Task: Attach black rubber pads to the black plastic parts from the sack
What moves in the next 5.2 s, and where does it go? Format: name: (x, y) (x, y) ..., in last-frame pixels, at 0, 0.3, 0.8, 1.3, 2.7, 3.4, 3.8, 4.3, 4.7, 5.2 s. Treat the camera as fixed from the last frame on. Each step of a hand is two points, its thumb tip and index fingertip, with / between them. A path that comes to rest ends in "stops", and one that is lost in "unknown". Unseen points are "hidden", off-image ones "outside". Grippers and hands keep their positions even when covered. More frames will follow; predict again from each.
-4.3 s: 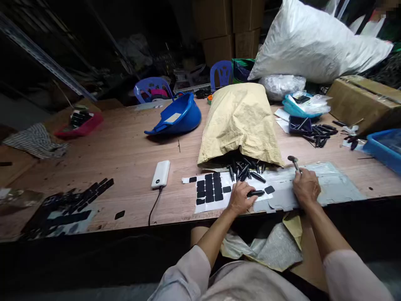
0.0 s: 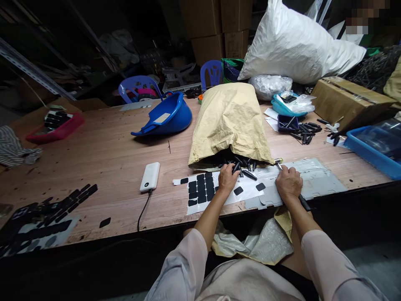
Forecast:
small hammer: (287, 181) (287, 179) (287, 175) (267, 204) (292, 188) (287, 181) stops
black plastic part: (235, 169) (241, 175) (248, 193) (247, 194) (248, 195) (254, 206) hidden hidden hidden hidden
black plastic part: hidden hidden hidden hidden hidden hidden hidden hidden (235, 176) (247, 186)
left hand: (236, 171)/(236, 166) (241, 178)/(242, 175) (248, 197)/(249, 192) (248, 197)/(249, 192) (249, 197)/(249, 193) (255, 210)/(254, 206) (243, 232)/(242, 232) (250, 234)/(253, 230) (238, 179)/(236, 174) (245, 189)/(246, 186)
right hand: (281, 171)/(282, 167) (281, 171)/(282, 167) (283, 170)/(283, 166) (266, 204)/(261, 195) (286, 181)/(285, 176) (280, 173)/(281, 168) stops

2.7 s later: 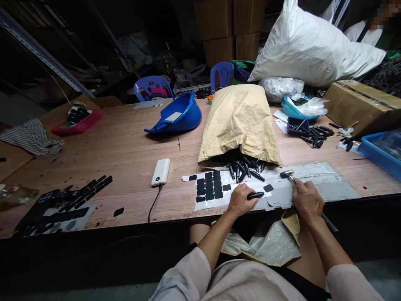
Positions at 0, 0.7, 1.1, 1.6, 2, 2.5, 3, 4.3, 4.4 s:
small hammer: (300, 191) (295, 184) (296, 184) (295, 183) (294, 184) (294, 184) (295, 183) (270, 202) (270, 205)
black plastic part: (255, 196) (260, 207) hidden hidden hidden hidden hidden hidden hidden
black plastic part: hidden hidden hidden hidden (242, 176) (254, 187) (254, 192) stops
left hand: (256, 198)/(256, 194) (262, 211)/(261, 207) (248, 233)/(246, 233) (255, 235)/(258, 232) (245, 179)/(243, 174) (252, 190)/(253, 187) (251, 197)/(253, 190) stops
right hand: (295, 184)/(293, 179) (289, 176)/(289, 171) (289, 175)/(289, 172) (289, 176)/(290, 171) (288, 176)/(289, 171) (288, 176)/(289, 171) (289, 176)/(290, 171) (267, 200)/(263, 193) (268, 201)/(263, 195)

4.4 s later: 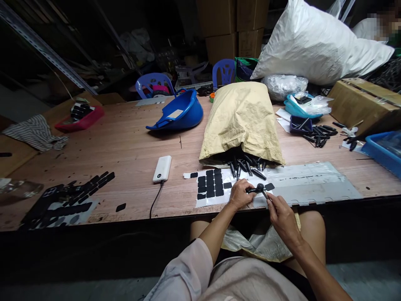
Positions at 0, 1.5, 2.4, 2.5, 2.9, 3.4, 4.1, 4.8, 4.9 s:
small hammer: (271, 203) (298, 180) (297, 181) (297, 180) (298, 180) (298, 178) (269, 201) (275, 200) (285, 194)
black plastic part: hidden hidden (230, 167) (229, 166) (243, 180) (253, 188) stops
left hand: (253, 193)/(255, 190) (251, 231)/(251, 228) (231, 168)/(230, 169) (231, 169)/(230, 172) (242, 183)/(244, 180) (253, 192)/(254, 188) stops
right hand: (269, 199)/(264, 193) (292, 172)/(293, 170) (291, 172)/(293, 170) (291, 172)/(293, 170) (291, 172)/(293, 170) (294, 171)/(293, 170) (266, 200)/(260, 189) (273, 197)/(268, 186) (282, 192)/(279, 181)

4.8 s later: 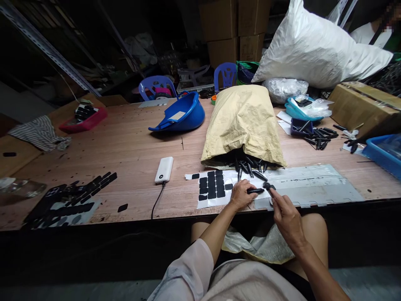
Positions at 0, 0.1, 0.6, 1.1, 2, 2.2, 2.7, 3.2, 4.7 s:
small hammer: (276, 201) (286, 196) (301, 186) (299, 186) (298, 185) (298, 186) (298, 185) (300, 184) (300, 190)
black plastic part: (255, 191) (255, 190) (255, 192) (270, 233) hidden hidden hidden hidden hidden
black plastic part: (239, 174) (239, 174) (239, 174) (239, 174) (239, 174) (239, 173) (247, 185) (256, 190) (256, 189)
left hand: (255, 194)/(256, 190) (255, 194)/(256, 190) (255, 195)/(255, 190) (271, 237)/(270, 230) (257, 204)/(258, 206) (241, 174)/(239, 173) (248, 187)/(247, 185) (255, 192)/(256, 188) (256, 193)/(256, 189)
right hand: (274, 199)/(269, 188) (283, 194)/(280, 183) (293, 176)/(294, 174) (292, 176)/(293, 173) (292, 175)/(293, 173) (291, 177)/(293, 173) (291, 176)/(293, 174) (294, 175)/(294, 173) (294, 184)/(293, 177)

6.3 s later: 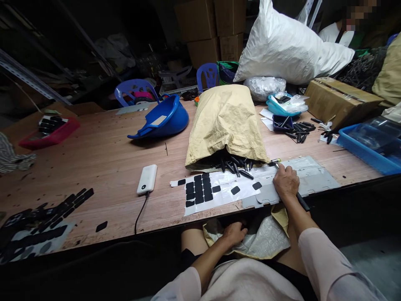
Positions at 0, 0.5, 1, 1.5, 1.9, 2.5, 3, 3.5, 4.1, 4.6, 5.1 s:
small hammer: (284, 179) (284, 178) (284, 178) (285, 179) (287, 176) (259, 199) (261, 198) (287, 183) (285, 181) stops
black plastic part: (246, 174) (247, 174) (247, 186) (245, 188) (246, 187) (244, 186) (245, 185) (245, 186) (256, 205) hidden hidden
right hand: (278, 170)/(280, 166) (277, 172)/(279, 165) (279, 170)/(279, 165) (279, 171)/(280, 166) (281, 170)/(280, 168) (255, 195)/(249, 184) (258, 193)/(253, 182) (279, 174)/(278, 170) stops

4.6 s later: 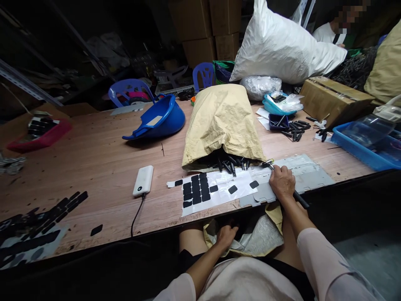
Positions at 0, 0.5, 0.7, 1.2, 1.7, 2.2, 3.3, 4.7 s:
small hammer: (281, 179) (280, 179) (280, 179) (280, 180) (280, 179) (264, 189) (260, 194) (281, 180)
black plastic part: hidden hidden hidden (219, 170) (242, 185) (242, 185) (242, 185) hidden
left hand: (235, 227)/(235, 236) (254, 230)/(256, 227) (239, 187)/(240, 186) (222, 171)/(221, 170) (241, 189)/(241, 184) stops
right hand: (273, 171)/(274, 167) (274, 171)/(274, 168) (273, 171)/(274, 168) (273, 171)/(274, 169) (273, 171)/(274, 169) (263, 184)/(259, 178) (257, 190)/(253, 182) (274, 170)/(274, 166)

